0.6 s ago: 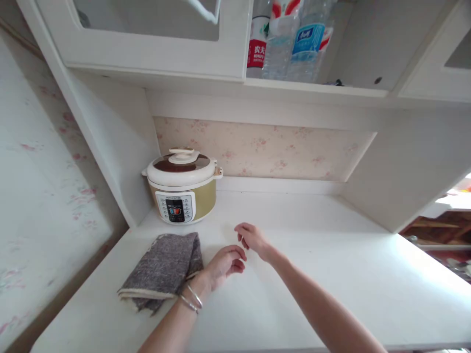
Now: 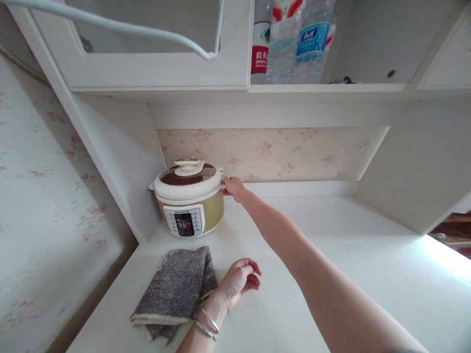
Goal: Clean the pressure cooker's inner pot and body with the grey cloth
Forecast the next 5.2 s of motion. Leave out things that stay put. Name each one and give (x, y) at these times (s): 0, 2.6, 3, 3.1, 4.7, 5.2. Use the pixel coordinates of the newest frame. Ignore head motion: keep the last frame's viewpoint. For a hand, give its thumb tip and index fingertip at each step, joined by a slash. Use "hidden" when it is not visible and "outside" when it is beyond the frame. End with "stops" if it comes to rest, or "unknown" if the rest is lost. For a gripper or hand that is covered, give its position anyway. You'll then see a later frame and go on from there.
gold and white pressure cooker body: (191, 211) (279, 209) stops
round pressure cooker lid: (188, 177) (279, 176) (282, 169) (284, 167) (382, 202) hidden
left hand: (255, 272)/(259, 271) (275, 239)/(264, 227) (274, 239)/(264, 227) (274, 239)/(264, 227) (278, 242)/(267, 227) (278, 242)/(269, 228)
right hand: (223, 178)/(222, 182) (268, 161)/(274, 159) (272, 152)/(274, 149) (272, 151)/(275, 148) (371, 206)/(373, 201) unknown

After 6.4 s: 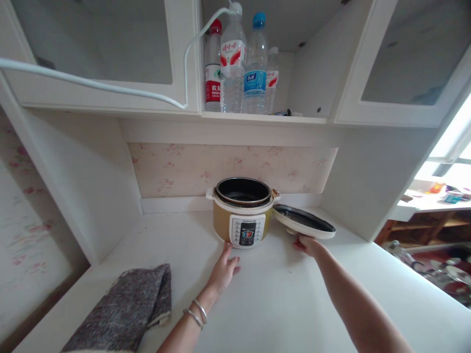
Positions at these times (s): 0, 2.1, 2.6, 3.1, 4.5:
round pressure cooker lid: (303, 222) (262, 231) stops
gold inner pot with black lining: (243, 192) (186, 166) (158, 221) (159, 230) (158, 230)
grey cloth: (127, 309) (127, 309) (127, 309) (127, 309) (153, 303)
right hand: (296, 235)/(296, 233) (219, 156)/(221, 165) (186, 208)/(187, 216) (185, 219)/(187, 230) (147, 295)/(158, 282)

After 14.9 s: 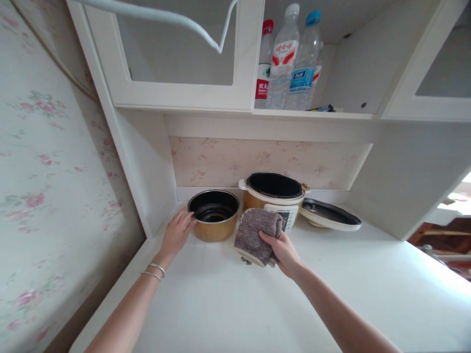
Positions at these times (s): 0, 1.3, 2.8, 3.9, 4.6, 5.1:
gold inner pot with black lining: (214, 215) (213, 208) (215, 208) (217, 207) (217, 208) (214, 205)
grey cloth: (258, 235) (235, 225) (240, 221) (240, 222) (241, 220) (227, 235)
left hand: (194, 221)/(194, 213) (213, 221)/(214, 216) (204, 209)/(206, 205) (213, 215)/(213, 213) (208, 218)/(211, 213) (217, 218)/(223, 206)
right hand: (261, 232)/(261, 226) (229, 242)/(235, 218) (237, 231)/(241, 212) (237, 234)/(239, 214) (237, 232)/(240, 213) (220, 250)/(220, 225)

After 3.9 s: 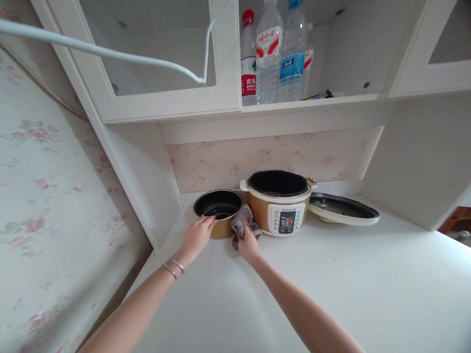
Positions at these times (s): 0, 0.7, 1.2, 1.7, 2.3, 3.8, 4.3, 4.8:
grey cloth: (244, 225) (244, 223) (231, 240) (246, 245) (273, 209) hidden (296, 185) (294, 182)
left hand: (213, 221)/(215, 218) (209, 225)/(213, 218) (218, 224)/(224, 211) (229, 219)/(229, 212) (272, 199)/(265, 192) unknown
right hand: (241, 237)/(243, 216) (241, 236)/(243, 215) (225, 257)/(223, 230) (250, 240)/(246, 229) (307, 234)/(290, 234) (291, 263)/(284, 265) stops

